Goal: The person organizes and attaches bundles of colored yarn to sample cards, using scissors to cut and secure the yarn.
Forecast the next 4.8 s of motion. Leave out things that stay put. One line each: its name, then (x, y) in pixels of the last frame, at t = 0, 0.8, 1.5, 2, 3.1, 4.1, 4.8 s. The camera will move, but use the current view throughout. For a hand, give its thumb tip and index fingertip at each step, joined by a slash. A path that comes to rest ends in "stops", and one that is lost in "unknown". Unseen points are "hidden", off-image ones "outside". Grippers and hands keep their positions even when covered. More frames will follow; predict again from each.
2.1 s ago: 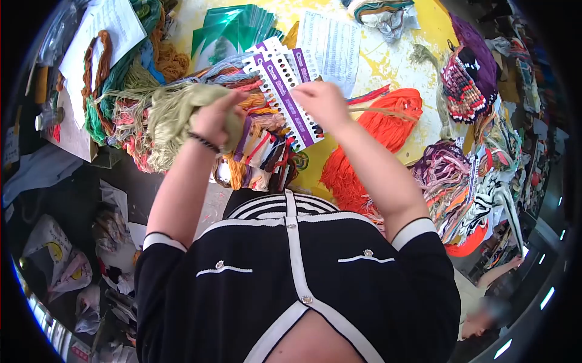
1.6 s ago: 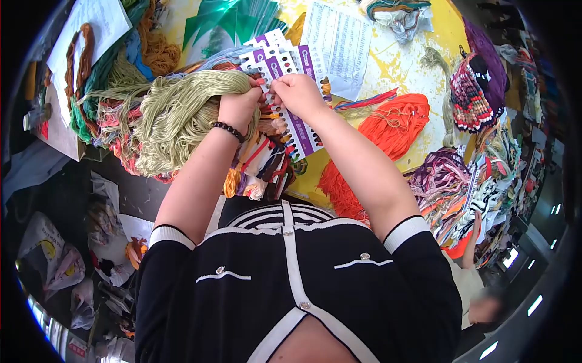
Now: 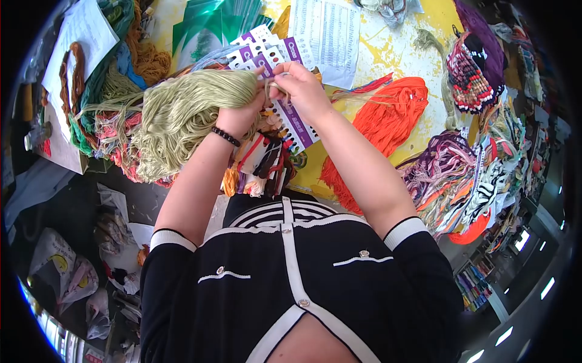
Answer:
olive green yarn bundle: (186, 111) (156, 134) (106, 228) (134, 216) (138, 168) (157, 133) (157, 132)
bunch of purple and white sample cards with yarn: (284, 107) (280, 101) (224, 160) (217, 245) (217, 245) (248, 131) (250, 133)
left hand: (264, 93)/(263, 75) (94, 154)/(93, 139) (68, 221)/(64, 186) (173, 222)/(167, 167) (71, 193)/(70, 188) (227, 98)/(226, 93) (214, 102)/(209, 96)
right hand: (277, 78)/(273, 77) (296, 86)/(296, 89) (224, 186)/(220, 175) (169, 208)/(175, 213) (462, 123)/(453, 123) (237, 92)/(242, 100) (243, 87)/(247, 87)

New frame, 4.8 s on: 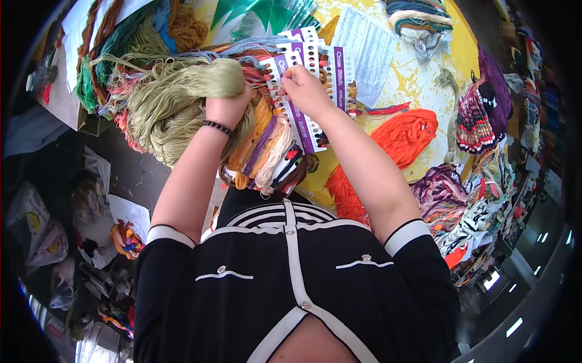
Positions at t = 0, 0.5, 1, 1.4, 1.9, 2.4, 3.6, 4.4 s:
olive green yarn bundle: (180, 102) (184, 99) (182, 103) (169, 111) (118, 145) (34, 199) (186, 159) (148, 108)
bunch of purple and white sample cards with yarn: (277, 127) (283, 124) (282, 125) (278, 123) (278, 114) (250, 141) (270, 157) (270, 157)
left hand: (249, 86)/(245, 79) (261, 81)/(257, 74) (225, 85)/(233, 70) (126, 100)/(128, 78) (21, 179)/(25, 145) unknown
right hand: (283, 80)/(284, 81) (285, 82)/(282, 79) (280, 81)/(278, 81) (277, 87)/(276, 83) (306, 120)/(319, 104) (253, 173)/(248, 167) (320, 177)/(300, 168) (467, 151)/(465, 150)

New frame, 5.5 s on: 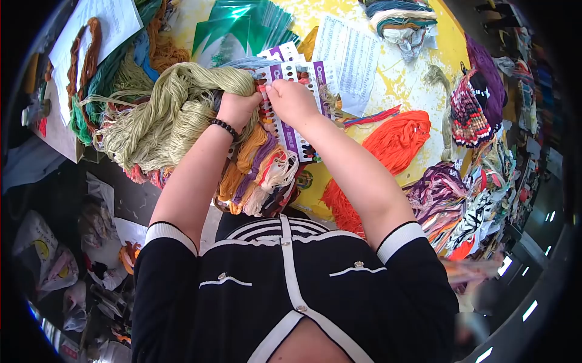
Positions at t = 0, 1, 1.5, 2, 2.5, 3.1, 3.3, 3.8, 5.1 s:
olive green yarn bundle: (173, 113) (173, 108) (132, 135) (82, 229) (171, 214) (174, 218) (175, 214) (174, 219) (206, 105)
bunch of purple and white sample cards with yarn: (273, 141) (268, 140) (268, 136) (235, 168) (277, 262) (277, 262) (277, 262) (277, 262) (302, 138)
left hand: (262, 91)/(260, 85) (156, 81)/(163, 65) (47, 143)/(57, 112) unknown
right hand: (267, 88)/(276, 95) (274, 93)/(274, 90) (295, 126)/(309, 115) (246, 199)/(234, 185) (268, 201)/(256, 198) (280, 223)/(264, 219) (276, 216)/(265, 213) (281, 217)/(272, 210) (317, 90)/(309, 95)

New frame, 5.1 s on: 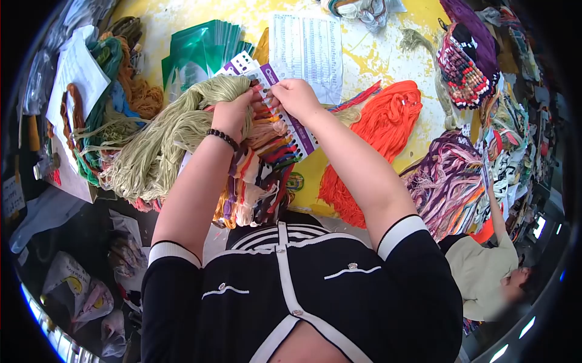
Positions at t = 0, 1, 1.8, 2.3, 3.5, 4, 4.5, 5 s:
olive green yarn bundle: (173, 134) (176, 128) (174, 134) (152, 148) (148, 229) (131, 236) (194, 249) (218, 220)
bunch of purple and white sample cards with yarn: (271, 141) (272, 138) (273, 138) (253, 143) (239, 188) (223, 188) (207, 194) (207, 191)
left hand: (252, 92)/(256, 89) (255, 87)/(254, 84) (251, 115)/(250, 94) (190, 129)/(195, 119) (155, 267)/(148, 248) (111, 319)/(104, 307) (206, 223)/(210, 217) (223, 214)/(225, 212)
right hand: (274, 90)/(270, 97) (277, 91)/(273, 89) (282, 106)/(290, 96) (268, 106)/(276, 106) (250, 121)/(259, 111) (255, 114)/(273, 113) (230, 209)/(220, 163) (238, 199)/(217, 181)

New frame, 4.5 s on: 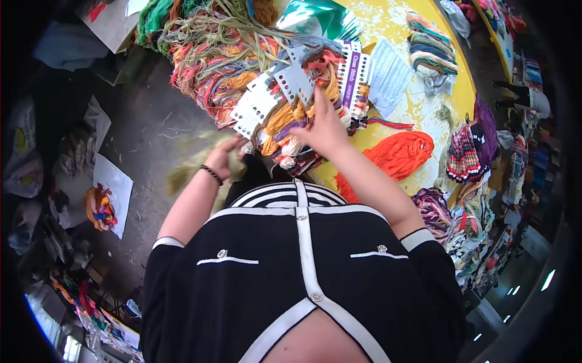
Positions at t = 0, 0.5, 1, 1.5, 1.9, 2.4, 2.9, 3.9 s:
olive green yarn bundle: (200, 159) (241, 147) (246, 141) (252, 142) (265, 127) (239, 142) (157, 124) (212, 185)
bunch of purple and white sample cards with yarn: (286, 104) (283, 105) (289, 103) (293, 101) (298, 96) (316, 94) (284, 185) (375, 204)
left hand: (236, 139)/(241, 138) (252, 144)/(252, 144) (260, 137)/(260, 135) (272, 139)/(269, 135) (287, 123)/(287, 125) (236, 125)/(244, 121) (139, 102)/(148, 93) (165, 161)/(177, 153)
right hand: (294, 131)/(322, 90) (299, 130)/(308, 100) (306, 128)/(312, 97) (314, 119)/(313, 91) (285, 154)/(307, 112) (322, 118)/(337, 97) (351, 249)/(347, 230) (409, 211)/(427, 195)

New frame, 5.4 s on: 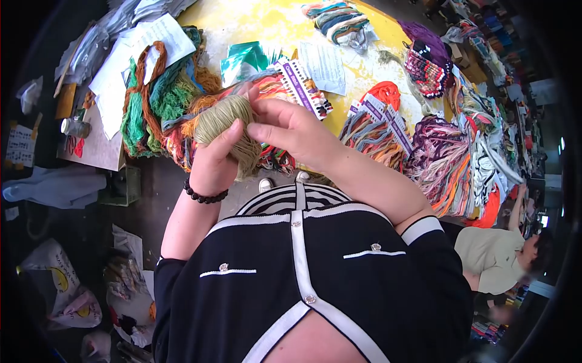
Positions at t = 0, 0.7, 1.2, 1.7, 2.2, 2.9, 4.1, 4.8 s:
olive green yarn bundle: (227, 127) (272, 118) (286, 105) (280, 107) (267, 126) (271, 124) (402, 118) (425, 140)
smaller olive green yarn bundle: hidden hidden hidden hidden hidden hidden (95, 230) (318, 2)
left hand: (235, 120)/(245, 91) (269, 91)/(286, 90) (285, 90)/(294, 84) (280, 102)/(278, 91) (228, 127)/(246, 128) (85, 268)/(89, 277) (43, 237)/(45, 236) unknown
right hand: (253, 128)/(244, 109) (277, 133)/(259, 119) (301, 101)/(284, 92) (298, 98)/(284, 93) (273, 104)/(266, 111) (398, 40)/(401, 45) (482, 91)/(478, 92) (429, 141)/(421, 143)

